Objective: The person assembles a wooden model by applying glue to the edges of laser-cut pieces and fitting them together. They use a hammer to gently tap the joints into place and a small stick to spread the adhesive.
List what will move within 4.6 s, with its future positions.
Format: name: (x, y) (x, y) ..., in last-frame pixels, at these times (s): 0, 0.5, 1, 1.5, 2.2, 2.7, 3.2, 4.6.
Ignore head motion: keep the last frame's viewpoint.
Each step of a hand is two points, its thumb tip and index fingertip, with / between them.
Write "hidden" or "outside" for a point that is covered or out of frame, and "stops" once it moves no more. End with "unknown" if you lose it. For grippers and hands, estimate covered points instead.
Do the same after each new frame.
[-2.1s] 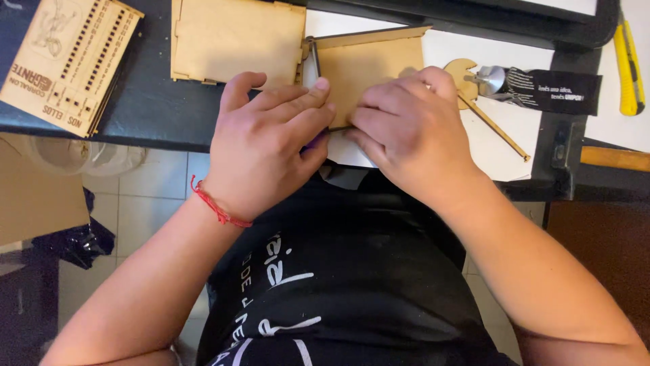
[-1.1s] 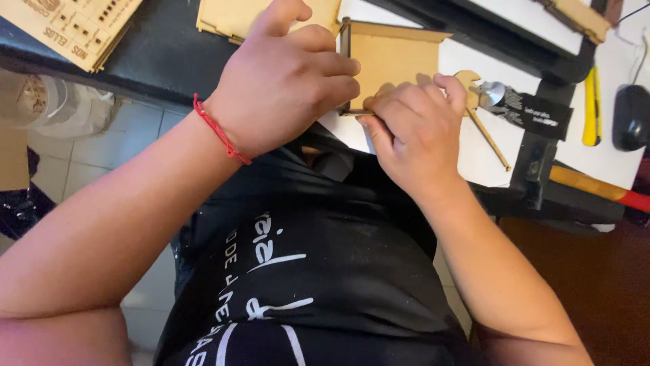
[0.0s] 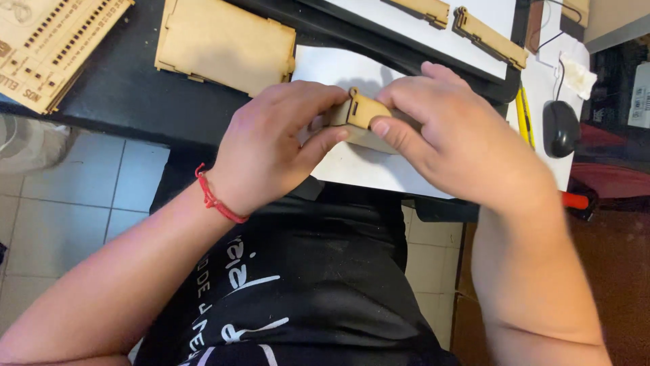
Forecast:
open wooden box assembly: (384, 124) (369, 124) (368, 124) (368, 119) (387, 127) (388, 124) (381, 123) (389, 124)
hammer with red-tipped wooden handle: (569, 199) (569, 199) (569, 199) (569, 199) (518, 198) (627, 201) (433, 132) (445, 134)
left hand: (346, 132)/(342, 96) (345, 125)/(361, 106) (345, 120)/(363, 108) (341, 127)/(358, 113) (341, 136)/(339, 58) (348, 134)/(309, 131) (350, 134)/(321, 124) (354, 136)/(320, 125)
right hand: (376, 123)/(383, 123) (362, 131)/(361, 89) (380, 126)/(376, 99) (371, 135)/(369, 105) (528, 222)/(527, 187) (593, 216)/(582, 209) (453, 177)/(464, 169) (454, 177)/(463, 167)

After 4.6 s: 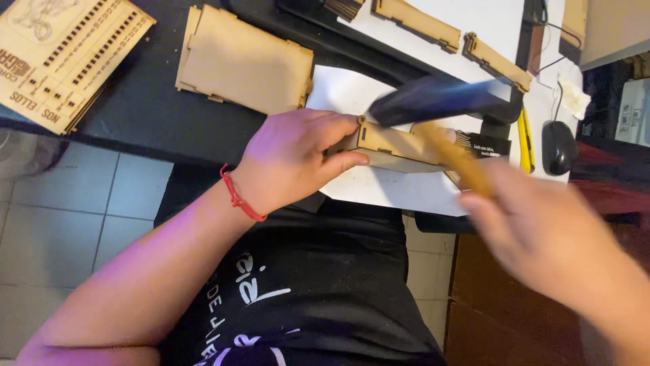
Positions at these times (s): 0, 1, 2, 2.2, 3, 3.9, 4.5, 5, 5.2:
open wooden box assembly: (402, 148) (403, 146) (443, 160) (441, 159) (441, 154) (389, 141) (391, 133) stops
hammer with red-tipped wooden handle: (459, 163) (547, 202) (524, 208) (524, 204) (536, 207) stops
left hand: (367, 159)/(335, 147) (360, 162)/(361, 98) (428, 156)/(439, 163) (422, 158)/(438, 165) (427, 154)/(451, 128) (378, 143)/(392, 123) (378, 140)/(394, 116) (374, 141)/(392, 109) (375, 140)/(392, 110)
right hand: (464, 201)/(471, 190) (541, 238)/(534, 227) (523, 219)/(527, 196) (530, 220)/(532, 190) (442, 171)/(459, 127) (395, 147)/(406, 133) (399, 135)/(401, 138) (403, 139)/(387, 135) (427, 149)/(399, 146)

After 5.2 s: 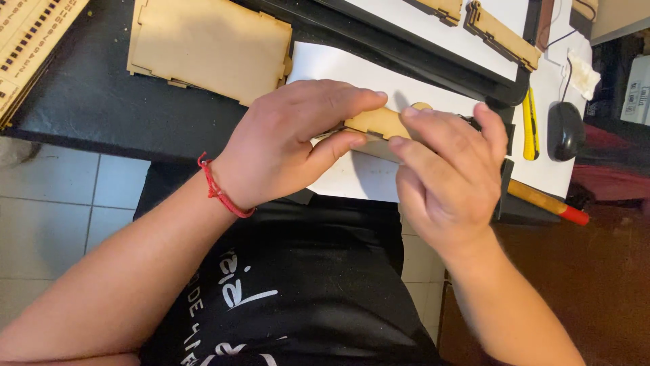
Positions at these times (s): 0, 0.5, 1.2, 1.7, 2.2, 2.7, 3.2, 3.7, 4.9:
open wooden box assembly: (384, 128) (379, 126) (382, 129) (395, 135) (431, 152) (459, 291) (452, 283) (370, 152) (349, 128)
left hand: (362, 135)/(381, 100) (364, 136)/(382, 99) (362, 138)/(382, 96) (362, 139)/(381, 77) (409, 183)/(426, 89) (492, 276)/(532, 240) (435, 312)/(462, 263) (311, 142)/(339, 146) outside
right hand: (421, 143)/(390, 141) (404, 150)/(380, 134) (407, 155)/(383, 143) (405, 160)/(425, 129) (483, 158)/(486, 96) (505, 283)/(548, 201) (462, 288)/(531, 237) (368, 185)/(367, 183) (413, 251)/(421, 258)

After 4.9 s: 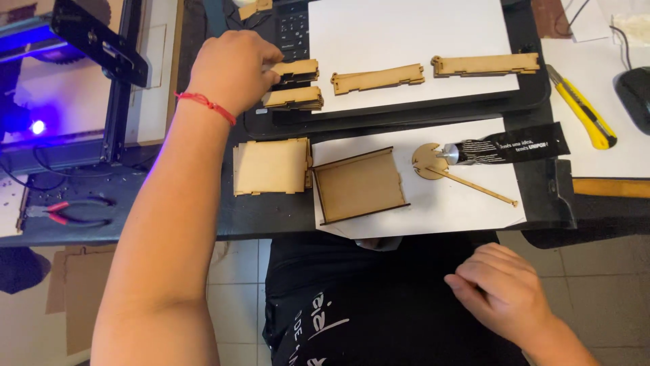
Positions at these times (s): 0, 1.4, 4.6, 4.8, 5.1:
thin wooden glue stick: (472, 185) (459, 185) (461, 196) stops
short tabbed wooden side panel: (288, 68) (500, 134) hidden (503, 139) (503, 138)
left hand: (273, 77)/(274, 72) (471, 144)/(467, 145) unknown
right hand: (447, 275)/(461, 281) (469, 191)/(463, 182) (469, 204)/(464, 196) stops

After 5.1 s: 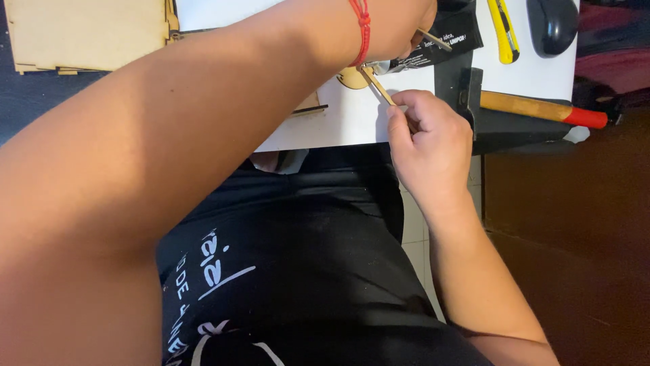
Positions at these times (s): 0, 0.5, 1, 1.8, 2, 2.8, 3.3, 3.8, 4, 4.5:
thin wooden glue stick: (388, 99) (389, 98) (399, 84) (446, 38) (460, 30) (386, 163) (401, 165) (424, 188) (386, 182) (366, 185)
short tabbed wooden side panel: (433, 38) (429, 32) (354, 45) (155, 80) (190, 86) (281, 146) (296, 156) (273, 202) (282, 193) (286, 197)
right hand: (396, 112)/(391, 105) (398, 111)/(394, 102) (411, 94)/(404, 87) (463, 58)/(445, 63) (485, 50)/(449, 57) (401, 185)/(402, 158) (418, 184)/(416, 156) (436, 206)/(440, 178) (403, 203)/(404, 178) (381, 202)/(377, 179)

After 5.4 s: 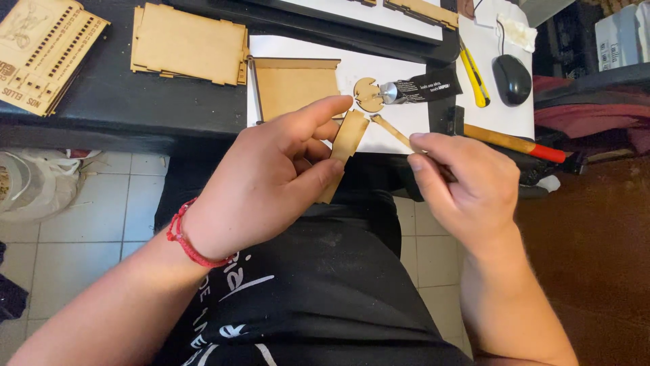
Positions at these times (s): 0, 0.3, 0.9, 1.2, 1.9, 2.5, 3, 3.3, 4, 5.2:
thin wooden glue stick: (405, 141) (403, 158) (391, 159) (405, 142) (397, 149) (400, 166) (380, 171) (382, 179) (407, 167) (425, 183)
short tabbed wooden side panel: (342, 153) (341, 146) (343, 146) (344, 149) (341, 159) (336, 144) (341, 139) (345, 138) (359, 133) (387, 118)
left hand: (337, 170)/(349, 104) (334, 158)/(342, 115) (335, 161)/(347, 114) (334, 165)/(353, 114) (339, 163)/(354, 142) (332, 142)/(331, 129) (337, 137)/(334, 124) (340, 137)/(340, 122) (355, 135)/(355, 120) (381, 118)/(384, 101)
right hand: (416, 156)/(417, 141) (414, 165)/(418, 159) (404, 163)/(404, 160) (417, 148)/(418, 144) (413, 158)/(405, 145) (414, 174)/(405, 162) (394, 176)/(388, 168) (401, 181)/(391, 172) (428, 172)/(414, 164) (433, 188)/(431, 174)

